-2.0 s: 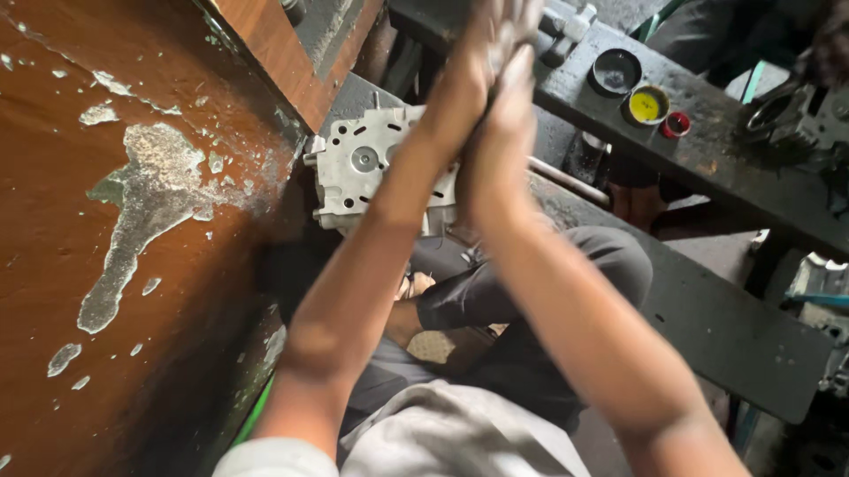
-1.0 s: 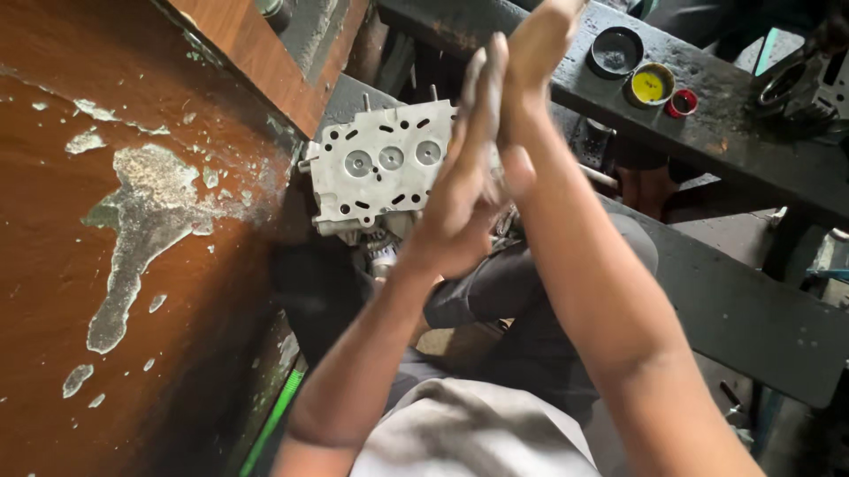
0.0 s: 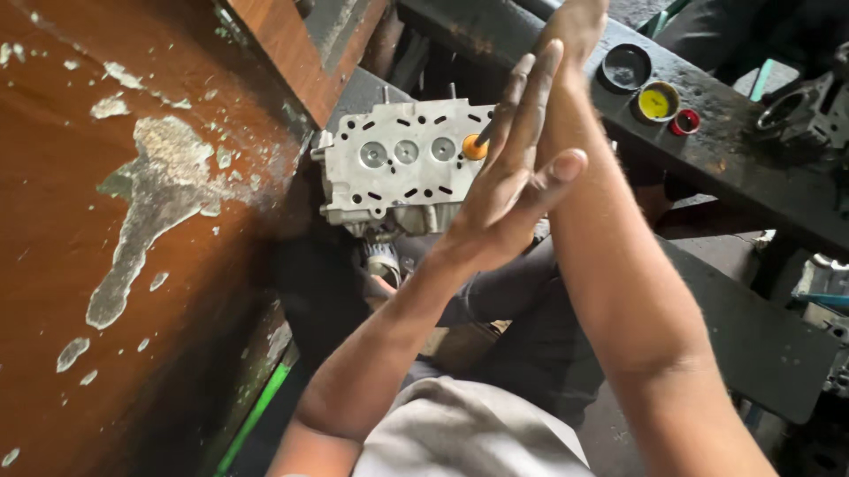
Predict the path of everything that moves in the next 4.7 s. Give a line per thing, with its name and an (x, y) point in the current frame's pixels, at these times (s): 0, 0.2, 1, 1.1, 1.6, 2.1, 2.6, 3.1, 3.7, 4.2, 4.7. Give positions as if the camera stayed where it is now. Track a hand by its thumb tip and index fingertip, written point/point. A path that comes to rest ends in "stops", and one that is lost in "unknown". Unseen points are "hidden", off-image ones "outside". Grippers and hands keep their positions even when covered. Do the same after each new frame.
valve lapping stick with orange suction cup: (492, 127) (473, 106) (489, 105) (490, 98) (491, 91) (481, 117) (484, 113) (495, 109) (490, 94) (479, 107) (479, 120)
left hand: (539, 132)/(524, 56) (509, 58)/(506, 4) (282, 257)/(288, 249) (279, 258)/(286, 250) (290, 255)/(294, 249) (300, 260)/(303, 253) stops
right hand: (569, 3)/outside (525, 61)/(507, 42) (515, 65)/(498, 54) (522, 65)/(504, 56) (511, 61)/(516, 45) (480, 110)/(510, 87) (519, 70)/(507, 60) (517, 80)/(519, 73) (509, 61)/(507, 54) (504, 89)/(508, 74) (507, 93)/(511, 73)

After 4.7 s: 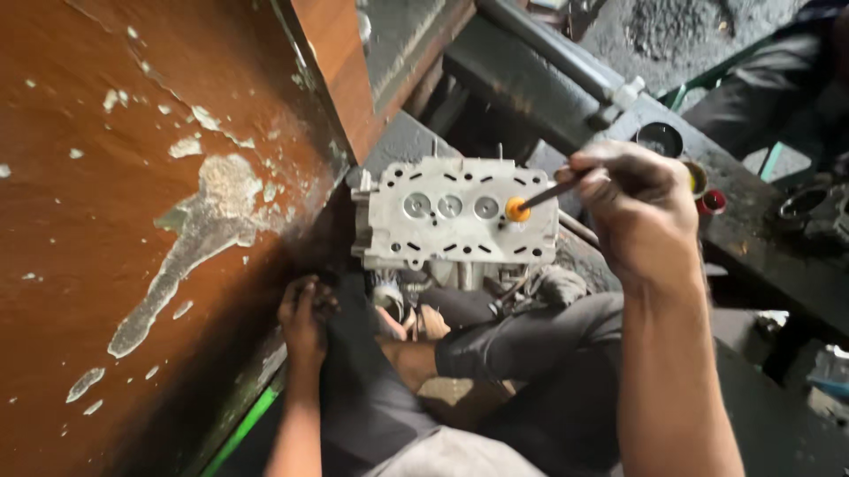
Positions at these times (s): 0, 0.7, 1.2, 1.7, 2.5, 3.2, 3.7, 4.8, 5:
valve lapping stick with orange suction cup: (552, 192) (542, 196) (546, 204) (551, 199) (550, 201) (567, 191) (557, 193) (565, 190) (551, 210)
left hand: (310, 279)/(314, 272) (307, 279)/(311, 273) (325, 304)/(321, 284) (417, 309)/(427, 252) (446, 268)/(464, 211) (485, 224)/(501, 197) (481, 215)/(505, 188) (467, 287)/(506, 259) (499, 343)/(516, 309)
right hand: (588, 173)/(596, 154) (543, 188)/(561, 176) (649, 116)/(621, 176) (582, 168)/(582, 171) (564, 185)/(596, 146) (593, 170)/(601, 147) (565, 172)/(584, 162) (577, 170)/(581, 158) (561, 184)/(571, 165)

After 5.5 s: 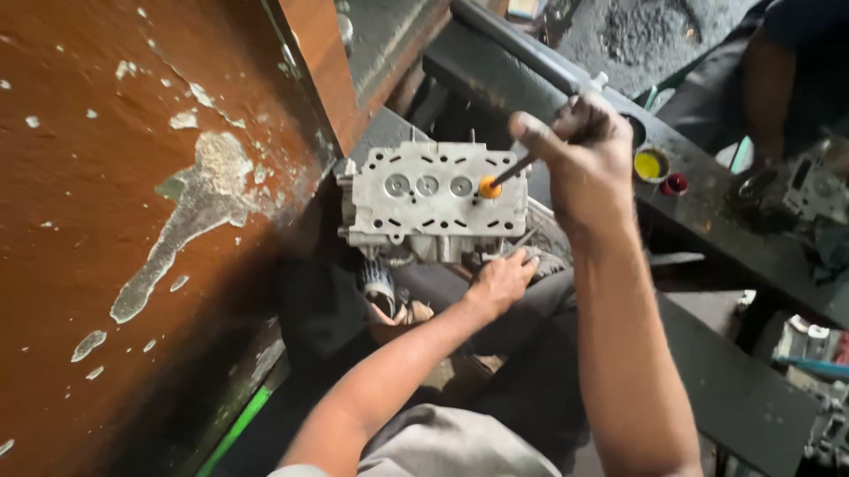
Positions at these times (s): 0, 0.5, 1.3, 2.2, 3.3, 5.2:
valve lapping stick with orange suction cup: (520, 166) (538, 163) (526, 129) (542, 153) (518, 172) (526, 145)
left hand: (529, 276)/(536, 267) (502, 303)/(504, 295) (562, 55)/(580, 8) (559, 95)/(555, 70) (433, 172)/(440, 142) (521, 158)/(507, 108)
right hand: (535, 134)/(557, 138) (549, 124)/(548, 113) (601, 62)/(544, 57) (618, 68)/(567, 64) (617, 56)/(570, 87) (600, 58)/(562, 41)

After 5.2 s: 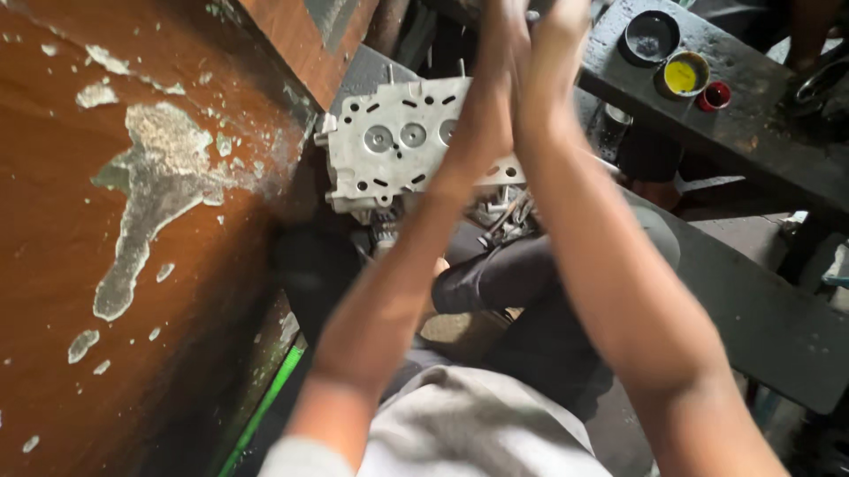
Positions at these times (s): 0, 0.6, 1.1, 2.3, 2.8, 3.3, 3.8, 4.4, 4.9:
valve lapping stick with orange suction cup: (515, 86) (511, 105) (508, 113) (500, 114) (487, 101) (506, 113) (516, 89) (503, 126) (516, 87)
left hand: (505, 103)/(488, 45) outside (332, 237)/(343, 172) (396, 275)/(402, 262) (410, 277)/(416, 267) (416, 255)/(408, 234) (552, 28)/outside (558, 146)/(540, 64) (566, 122)/(520, 43)
right hand: outside (560, 69)/(546, 41) (537, 89)/(525, 68) (531, 78)/(542, 68) (528, 43)/(516, 46) outside/(564, 49) outside (603, 4)/outside (587, 9)/(558, 12)

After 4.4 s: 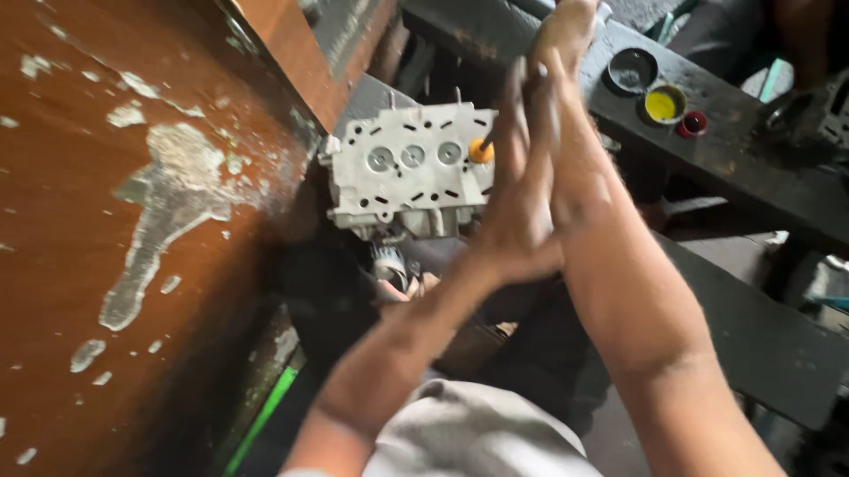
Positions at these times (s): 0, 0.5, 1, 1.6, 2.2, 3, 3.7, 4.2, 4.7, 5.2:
valve lapping stick with orange suction cup: (496, 130) (509, 92) (517, 91) (526, 90) (524, 97) (497, 100) (495, 120) (496, 123) (492, 110) (504, 103)
left hand: (549, 148)/(532, 71) (556, 125)/(513, 50) (397, 199)/(386, 145) (508, 17)/(523, 8) (518, 39)/outside (350, 213)/(357, 157) (425, 259)/(388, 198) (426, 257)/(392, 198) (425, 254)/(388, 192) (445, 113)/(437, 137)
right hand: (591, 18)/(566, 8) (576, 21)/(548, 24) unknown

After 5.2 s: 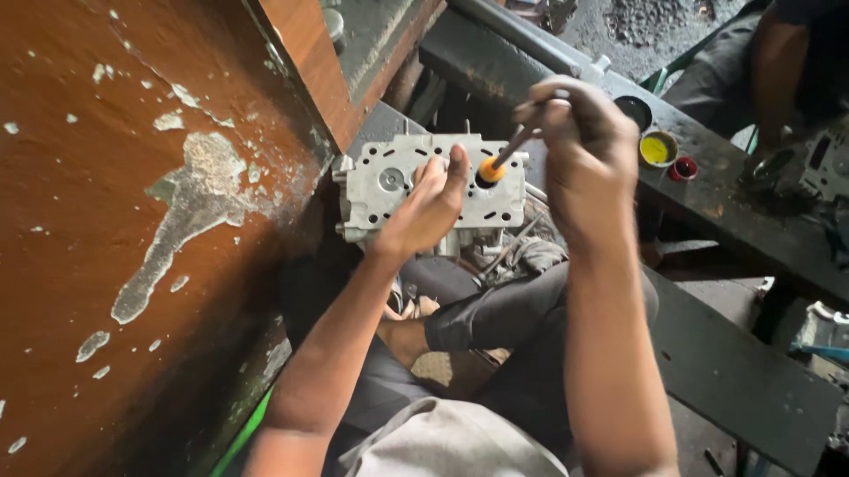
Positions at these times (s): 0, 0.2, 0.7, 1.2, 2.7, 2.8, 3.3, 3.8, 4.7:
valve lapping stick with orange suction cup: (517, 140) (511, 143) (502, 150) (500, 159) (497, 151) (502, 148) (501, 144) (504, 163) (477, 115)
left hand: (460, 147)/(450, 168) (462, 150)/(462, 185) (471, 145)/(481, 170) (449, 129)/(455, 154) (538, 260)/(538, 250) (536, 259)/(533, 259) (521, 269)/(531, 258) (493, 322)/(507, 307) (503, 55)/(522, 24)
right hand: (533, 91)/(525, 87) (520, 101)/(506, 99) (518, 115)/(519, 101) (499, 125)/(522, 115) (493, 129)/(507, 110) (509, 119)/(506, 108) (536, 112)/(530, 110) (536, 72)/(531, 120) (548, 77)/(528, 49)

